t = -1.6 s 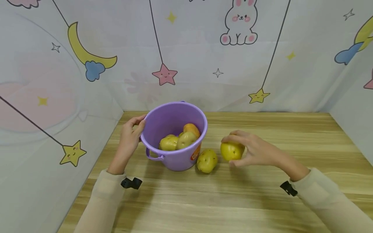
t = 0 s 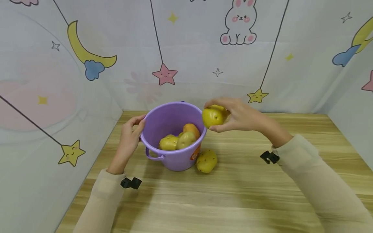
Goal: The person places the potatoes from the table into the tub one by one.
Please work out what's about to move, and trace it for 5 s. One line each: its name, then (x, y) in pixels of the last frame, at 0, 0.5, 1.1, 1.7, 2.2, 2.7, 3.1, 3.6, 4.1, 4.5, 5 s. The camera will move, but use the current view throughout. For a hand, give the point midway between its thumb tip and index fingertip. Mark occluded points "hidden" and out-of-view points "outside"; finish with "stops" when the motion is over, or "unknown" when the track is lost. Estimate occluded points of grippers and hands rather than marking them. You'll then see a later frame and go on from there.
smooth yellow potato: (214, 116) (199, 113) (172, 129) stops
right hand: (205, 120) (190, 115) (183, 109) (192, 110) (202, 112) (212, 119) (211, 129) (207, 142) (202, 153) (199, 157) (198, 160)

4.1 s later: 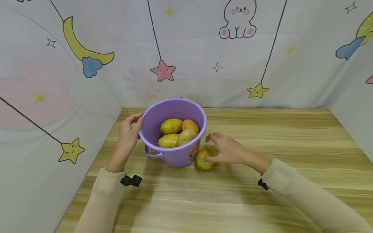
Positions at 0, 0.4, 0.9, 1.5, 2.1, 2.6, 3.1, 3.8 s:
speckled yellow potato: (206, 158) (206, 157) (205, 158) (208, 158) (213, 153) (219, 143) (224, 127) (207, 110)
right hand: (201, 150) (198, 154) (198, 157) (199, 157) (204, 154) (209, 143) (214, 127) (197, 112)

